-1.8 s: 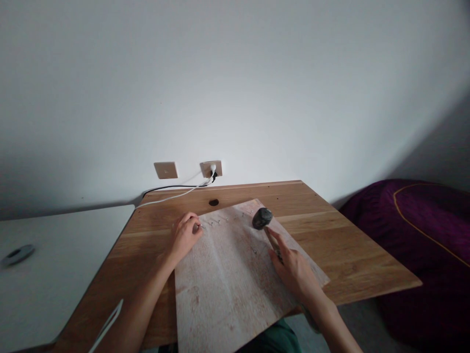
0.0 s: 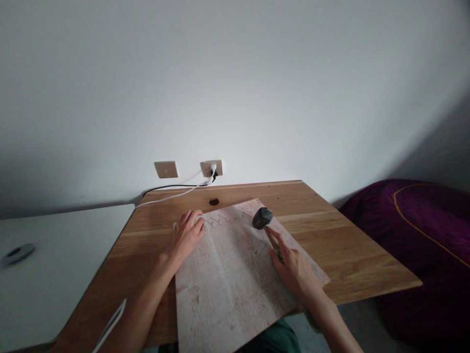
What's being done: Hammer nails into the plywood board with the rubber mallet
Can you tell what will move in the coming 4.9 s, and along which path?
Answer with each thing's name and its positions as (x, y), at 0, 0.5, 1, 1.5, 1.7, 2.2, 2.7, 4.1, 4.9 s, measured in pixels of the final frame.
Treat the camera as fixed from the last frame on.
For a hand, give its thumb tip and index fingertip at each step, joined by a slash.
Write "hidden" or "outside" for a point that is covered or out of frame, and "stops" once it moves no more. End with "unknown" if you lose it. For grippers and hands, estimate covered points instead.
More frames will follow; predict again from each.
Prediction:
rubber mallet: (269, 233) (269, 233) (269, 233) (269, 234) (269, 233) (248, 229) (220, 226) stops
left hand: (200, 224)/(205, 226) (201, 224)/(205, 226) (197, 226)/(207, 225) (197, 227)/(208, 225) (197, 227)/(207, 226) (203, 227)/(206, 219) (202, 228)/(207, 220) (203, 228)/(206, 219) (205, 228)/(206, 214)
right hand: (272, 248)/(268, 230) (273, 248)/(268, 229) (273, 247)/(268, 230) (273, 248)/(269, 230) (273, 248)/(269, 230) (253, 244)/(245, 224) (227, 242)/(217, 221) stops

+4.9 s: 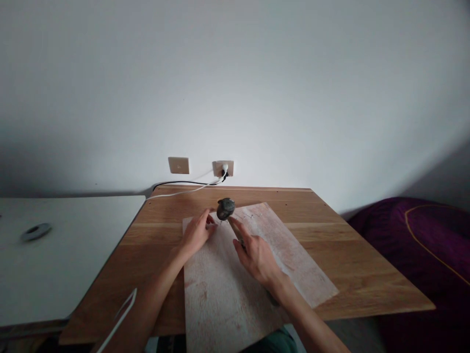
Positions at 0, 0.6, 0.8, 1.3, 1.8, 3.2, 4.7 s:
rubber mallet: (233, 225) (225, 229) (235, 226) (230, 225) (230, 226) (278, 239) (230, 228)
left hand: (214, 226)/(216, 213) (216, 228)/(214, 208) (216, 225)/(215, 209) (213, 225)/(216, 212) (213, 224)/(217, 216) (247, 247)/(252, 251) (205, 227)/(208, 224)
right hand: (237, 241)/(230, 218) (232, 245)/(224, 222) (237, 243)/(232, 220) (233, 243)/(228, 220) (236, 244)/(229, 220) (281, 254)/(276, 233) (234, 244)/(229, 220)

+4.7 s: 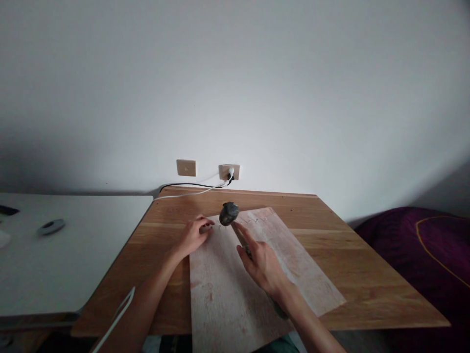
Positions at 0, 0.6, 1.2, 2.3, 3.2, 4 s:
rubber mallet: (236, 230) (232, 230) (231, 230) (231, 233) (268, 248) (278, 254)
plywood board: (251, 277) (251, 277) (251, 277) (251, 277) (251, 277) (273, 270)
left hand: (211, 228)/(214, 225) (212, 229)/(214, 226) (212, 228)/(212, 230) (210, 227)/(211, 231) (213, 226)/(213, 220) (225, 258)/(223, 242)
right hand: (240, 246)/(235, 222) (235, 245)/(230, 222) (235, 246)/(229, 223) (235, 250)/(229, 227) (267, 260)/(257, 260) (292, 295)/(290, 268)

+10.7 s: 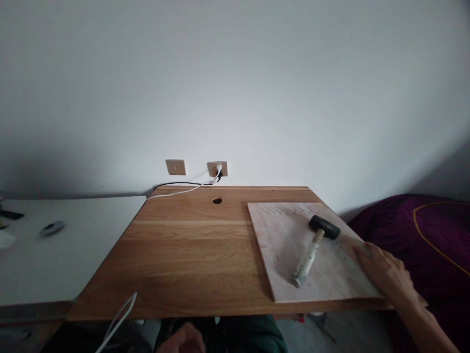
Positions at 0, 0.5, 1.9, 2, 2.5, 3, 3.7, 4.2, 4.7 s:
rubber mallet: (317, 240) (317, 240) (317, 240) (317, 240) (317, 240) (317, 240) (238, 255) (269, 263) (272, 261)
plywood board: (311, 248) (309, 248) (227, 264) stops

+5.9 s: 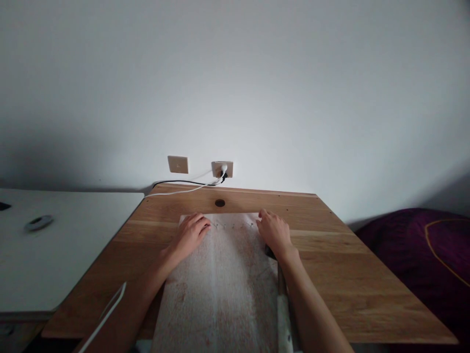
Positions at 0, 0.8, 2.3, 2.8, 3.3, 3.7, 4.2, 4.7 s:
left hand: (209, 226)/(211, 228) (207, 226)/(211, 227) (208, 225)/(209, 227) (213, 228)/(213, 230) (221, 243)/(220, 248) stops
right hand: (260, 220)/(260, 219) (264, 222)/(264, 218) (265, 223)/(259, 217) (248, 227)/(241, 219) (231, 247)/(220, 240) stops

